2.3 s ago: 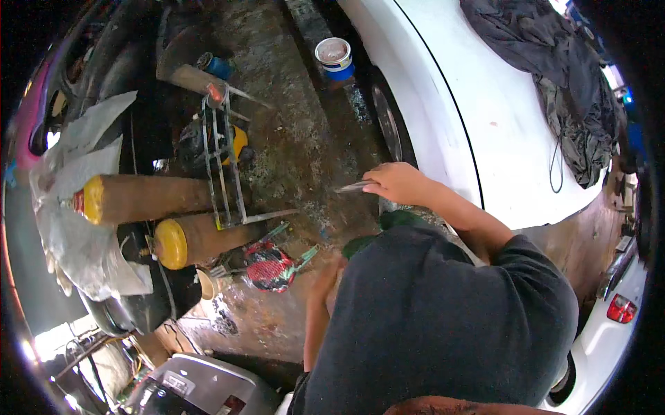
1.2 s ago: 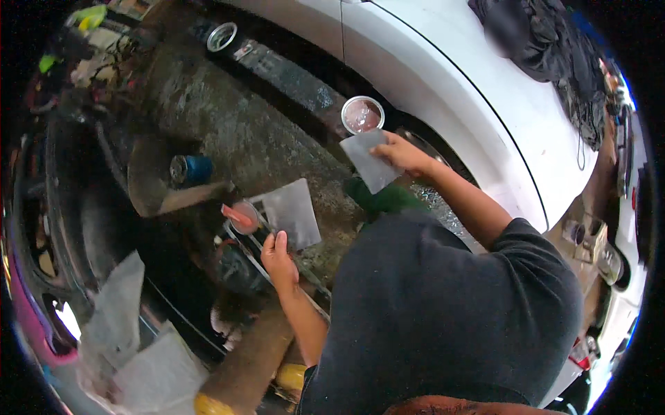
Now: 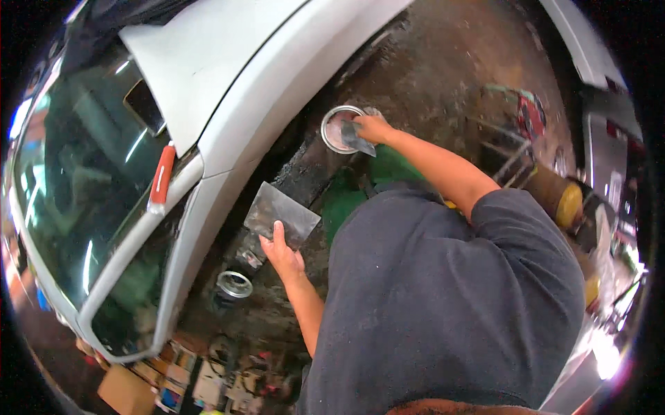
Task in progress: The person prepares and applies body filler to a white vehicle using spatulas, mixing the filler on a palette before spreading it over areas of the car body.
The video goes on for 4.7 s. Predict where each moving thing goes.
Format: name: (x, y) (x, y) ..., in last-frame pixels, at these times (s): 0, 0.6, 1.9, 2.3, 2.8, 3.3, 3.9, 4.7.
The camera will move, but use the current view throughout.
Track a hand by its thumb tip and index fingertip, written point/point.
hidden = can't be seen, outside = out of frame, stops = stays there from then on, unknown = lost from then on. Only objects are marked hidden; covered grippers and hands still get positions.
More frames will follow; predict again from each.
dark metal palette plate: (282, 216) (275, 210) (278, 199) (291, 183) (337, 142) (343, 137) (334, 179) (318, 183)
shiny metal spatula blade: (357, 139) (338, 134) (331, 136) (349, 141) (385, 150) (369, 157) (369, 185) (389, 194)
left hand: (277, 223)/(267, 215) (263, 213)/(255, 208) (271, 200)/(264, 193) (277, 184)/(272, 180) (325, 135)/(328, 133) (331, 136)/(338, 126) (310, 177)/(325, 161) (290, 186)/(302, 165)
right hand: (359, 133)/(353, 123) (347, 139)/(342, 134) (336, 131)/(338, 127) (355, 140)/(355, 133) (394, 149)/(391, 135) (396, 166)/(381, 149) (388, 200)/(356, 195) (398, 206)/(376, 191)

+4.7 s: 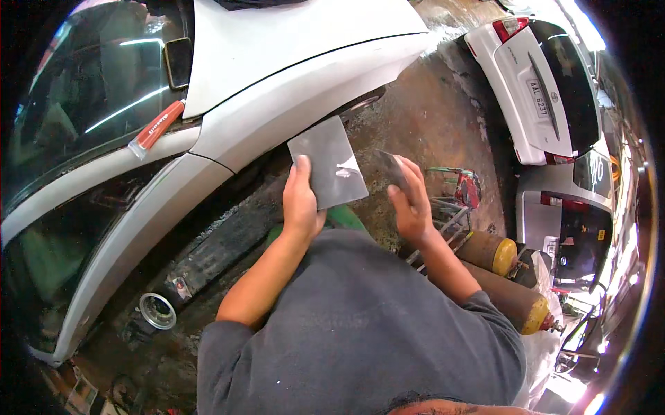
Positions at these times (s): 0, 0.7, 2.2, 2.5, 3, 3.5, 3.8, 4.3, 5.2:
dark metal palette plate: (328, 163) (331, 166) (241, 183) (244, 182) (228, 189) (223, 193) (244, 182) (300, 170) (315, 142)
shiny metal spatula blade: (393, 171) (375, 158) (327, 182) (314, 170) (308, 168) (303, 170) (321, 178) (364, 170) (369, 158)
left hand: (307, 157)/(317, 148) (326, 167)/(325, 154) (223, 174)/(223, 167) (230, 171)/(228, 167) (215, 180)/(208, 177) (210, 185)/(204, 180) (243, 182)/(230, 172) (299, 166)/(294, 163) (302, 136)/(305, 128)
right hand: (393, 190)/(389, 161) (386, 181)/(369, 162) (333, 182)/(333, 175) (320, 176)/(316, 167) (315, 169)/(308, 163) (309, 170)/(303, 166) (327, 172)/(324, 166) (373, 168)/(371, 159) (389, 176)/(376, 153)

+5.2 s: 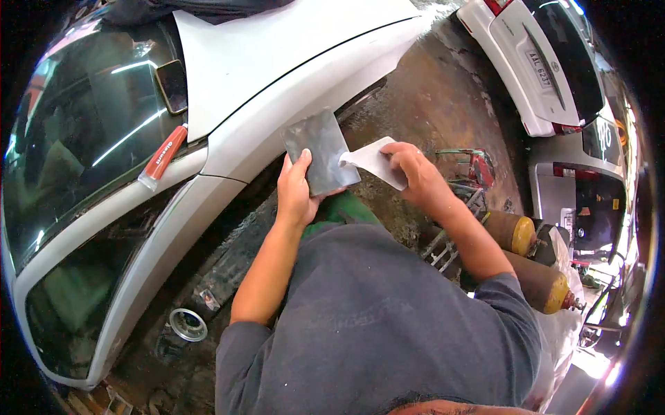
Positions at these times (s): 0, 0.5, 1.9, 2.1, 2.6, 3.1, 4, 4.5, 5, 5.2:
dark metal palette plate: (322, 153) (324, 176) (319, 158) (293, 137) (285, 144) (263, 197) (259, 195) (262, 197) (285, 186) (311, 175)
shiny metal spatula blade: (377, 162) (368, 172) (367, 163) (372, 179) (375, 169) (334, 180) (321, 171) (316, 173) (349, 174) (373, 168)
left hand: (307, 150)/(310, 139) (312, 174)/(314, 163) (309, 157)/(303, 144) (285, 146)/(274, 128) (276, 155)/(267, 140) (257, 197)/(238, 188) (254, 192)/(237, 184) (257, 195)/(240, 186) (282, 184)/(273, 182) (307, 172)/(304, 168)
right hand: (400, 177)/(384, 157) (372, 203)/(357, 189) (374, 195)/(359, 179) (381, 196)/(367, 178) (380, 179)/(377, 162) (341, 179)/(341, 170) (327, 168)/(324, 166) (318, 169)/(315, 167) (354, 169)/(352, 164) (379, 164)/(375, 156)

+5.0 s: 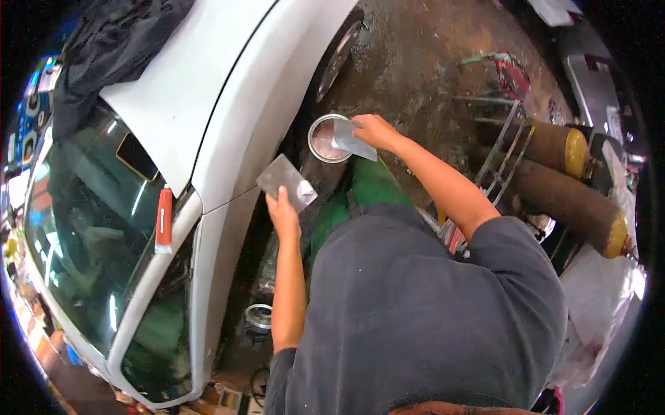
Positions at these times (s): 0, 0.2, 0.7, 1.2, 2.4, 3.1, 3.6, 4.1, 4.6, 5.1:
dark metal palette plate: (287, 184) (312, 158) (309, 143) (293, 190) (244, 206) (281, 186) (332, 191) (282, 280) (241, 265) (266, 236)
shiny metal spatula blade: (353, 140) (369, 137) (363, 153) (342, 191) (351, 219) (372, 125) (266, 147) (232, 278) (196, 243) (248, 178)
left hand: (281, 186)/(275, 183) (306, 158)/(303, 152) (295, 149)/(297, 132) (277, 198)/(279, 178) (250, 228)/(241, 206) (270, 202)/(262, 183) (325, 202)/(311, 180) (280, 291)/(264, 280) (235, 274)/(226, 256) (256, 244)/(251, 212)
right hand: (356, 134)/(354, 127) (373, 132)/(368, 120) (401, 155)/(388, 143) (360, 207)/(329, 206) (372, 231)/(341, 236) (384, 150)/(363, 126) (280, 125)/(272, 147) (229, 183)/(227, 191) (394, 171)/(397, 170) (374, 249)/(374, 247)

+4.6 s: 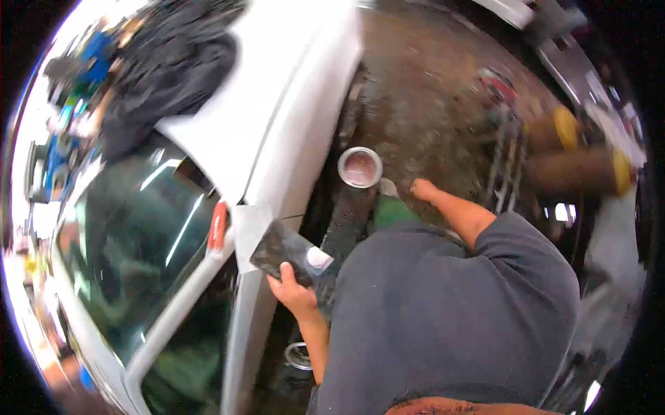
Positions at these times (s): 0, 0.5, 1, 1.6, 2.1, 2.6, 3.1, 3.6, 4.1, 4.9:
dark metal palette plate: (291, 255) (316, 214) (328, 197) (404, 186) (375, 185) (364, 190) (365, 188) (391, 188) (399, 193) (400, 199)
shiny metal spatula blade: (250, 234) (304, 160) (334, 137) (411, 140) (369, 136) (343, 145) (342, 144) (367, 136) (373, 136) (379, 143)
red hardener tube: hidden (492, 266) (492, 266) (491, 250) (507, 231) (480, 214) (476, 217) (455, 235) (434, 228) (426, 218)
left hand: (286, 262)/(276, 250) (310, 214)/(304, 195) (317, 199)/(311, 182) (401, 186)/(392, 167) (365, 187)/(365, 168) (353, 196)/(350, 176) (354, 194)/(354, 175) (384, 191)/(387, 177) (391, 196)/(393, 181) (394, 200)/(397, 188)
right hand: (413, 193)/(415, 192) (408, 272)/(408, 271) (449, 269)/(442, 269) (461, 268)/(458, 265) (485, 218)/(481, 216) (461, 178)/(452, 176) (444, 186)/(439, 181) (432, 200)/(429, 198) (429, 206)/(425, 206) (431, 204)/(436, 201)

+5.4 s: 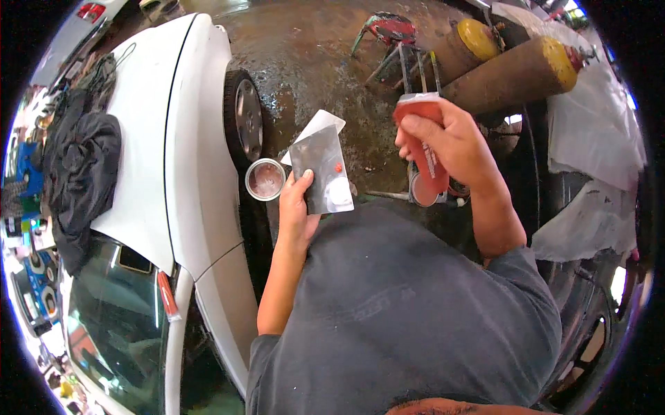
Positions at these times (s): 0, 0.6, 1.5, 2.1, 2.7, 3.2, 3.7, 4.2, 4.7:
dark metal palette plate: (321, 171) (329, 163) (373, 157) (293, 202) (257, 267) (284, 288) (295, 291) (273, 286) (277, 287)
shiny metal spatula blade: (315, 130) (314, 133) (346, 111) (329, 150) (333, 260) (333, 242) (330, 263) (329, 296) (332, 274)
red hardener tube: (424, 143) (430, 196) (426, 196) (423, 196) (423, 196) (423, 196) (423, 196) (423, 196) hidden
left hand: (313, 171)/(316, 156) (321, 162)/(316, 152) (369, 161)/(361, 147) (289, 214)/(280, 197) (264, 281)/(246, 266) (281, 297)/(268, 281) (293, 298)/(280, 279) (278, 298)/(257, 279) (282, 298)/(262, 279)
right hand: (407, 120)/(397, 112) (434, 185)/(433, 182) (392, 105)/(360, 115) (354, 159)/(327, 158) (351, 268)/(331, 274) (354, 256)/(332, 264) (354, 273)/(333, 285) (350, 298)/(328, 312) (360, 274)/(336, 291)

